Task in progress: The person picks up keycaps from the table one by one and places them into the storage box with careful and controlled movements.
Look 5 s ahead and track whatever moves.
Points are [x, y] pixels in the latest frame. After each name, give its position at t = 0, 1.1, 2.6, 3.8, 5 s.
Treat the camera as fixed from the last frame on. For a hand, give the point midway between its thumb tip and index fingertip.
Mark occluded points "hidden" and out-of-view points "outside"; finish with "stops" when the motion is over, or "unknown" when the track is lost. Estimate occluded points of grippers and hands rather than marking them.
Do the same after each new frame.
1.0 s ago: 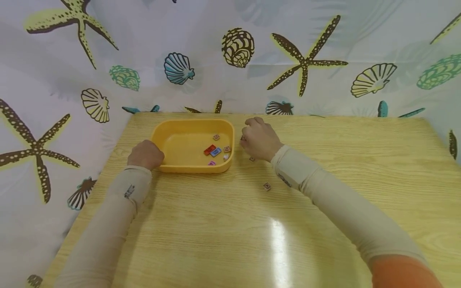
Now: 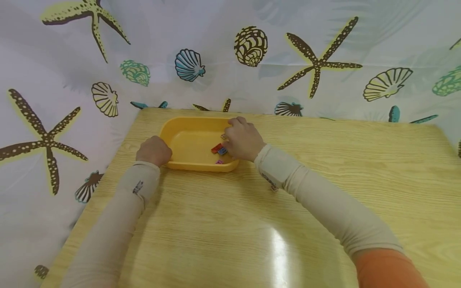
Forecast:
small brown square keycap: hidden hidden [304, 179] [243, 143] [225, 156]
right hand: [227, 142] [278, 157] [300, 180] [245, 146] [241, 142]

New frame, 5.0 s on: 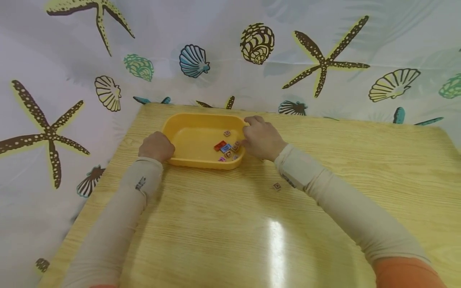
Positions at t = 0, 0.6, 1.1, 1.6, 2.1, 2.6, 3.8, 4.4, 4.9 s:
small brown square keycap: [264, 158] [264, 158] [263, 158] [263, 157] [261, 152] [260, 147] [223, 157] stops
right hand: [245, 141] [266, 147] [266, 160] [263, 158] [265, 158] [261, 150] [229, 141] [247, 145] [269, 163]

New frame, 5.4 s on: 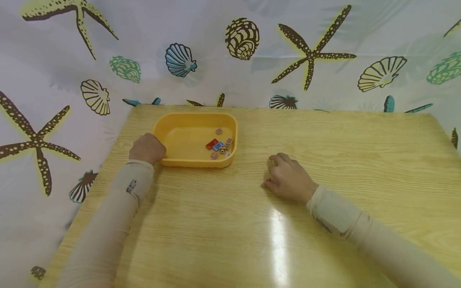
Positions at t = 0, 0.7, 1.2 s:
right hand: [268, 179] [269, 177] [255, 156]

